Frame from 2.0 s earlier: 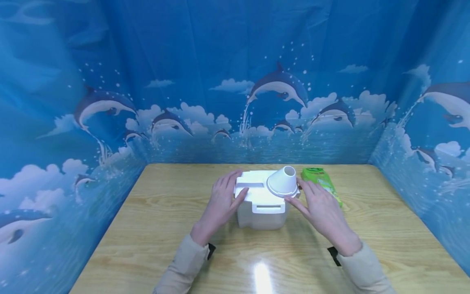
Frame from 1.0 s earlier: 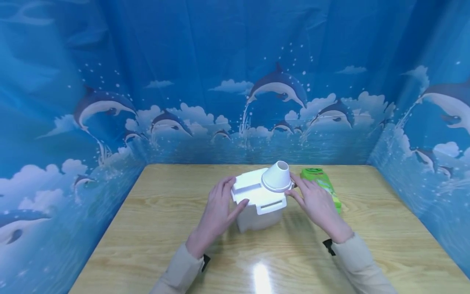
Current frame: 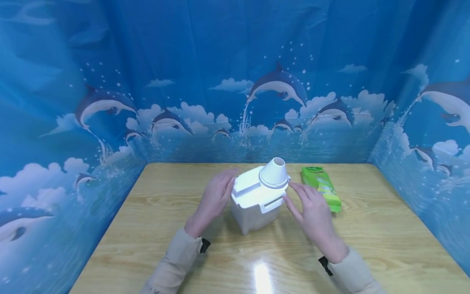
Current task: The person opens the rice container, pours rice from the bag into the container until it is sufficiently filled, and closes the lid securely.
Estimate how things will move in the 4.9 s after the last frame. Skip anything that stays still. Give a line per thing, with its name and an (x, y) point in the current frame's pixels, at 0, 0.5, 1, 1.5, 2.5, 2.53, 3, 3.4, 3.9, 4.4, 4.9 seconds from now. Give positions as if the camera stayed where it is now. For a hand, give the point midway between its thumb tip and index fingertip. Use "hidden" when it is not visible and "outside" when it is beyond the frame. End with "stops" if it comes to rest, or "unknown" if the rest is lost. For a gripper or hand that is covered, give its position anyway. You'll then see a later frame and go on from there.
left hand: (236, 175) (237, 177) (240, 185) (246, 195) (247, 183) (247, 183) (245, 185) (246, 185) (245, 184) (245, 187) (246, 193)
right hand: (286, 191) (286, 189) (284, 183) (283, 177) (283, 185) stops

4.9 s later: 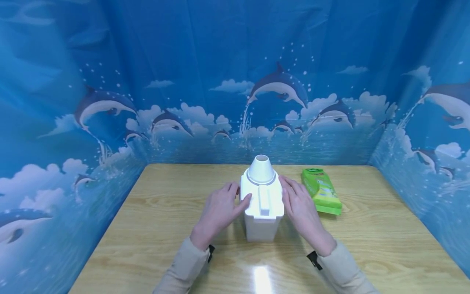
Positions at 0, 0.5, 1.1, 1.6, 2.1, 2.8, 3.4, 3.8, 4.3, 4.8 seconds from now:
left hand: (246, 195) (245, 195) (246, 196) (246, 192) (249, 186) stops
right hand: (281, 184) (281, 183) (281, 184) (281, 184) (281, 185) (282, 196) (284, 200) (285, 201) (285, 202) (282, 197)

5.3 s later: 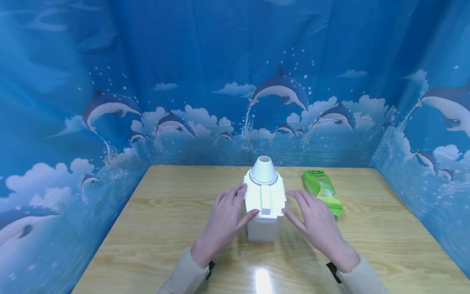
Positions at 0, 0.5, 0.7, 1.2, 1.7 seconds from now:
white plastic rice container with lid: (264, 201) (264, 201) (264, 201) (264, 194) (263, 183)
left hand: (252, 197) (253, 200) (253, 199) (253, 191) (252, 180)
right hand: (284, 202) (282, 207) (282, 206) (281, 197) (278, 187)

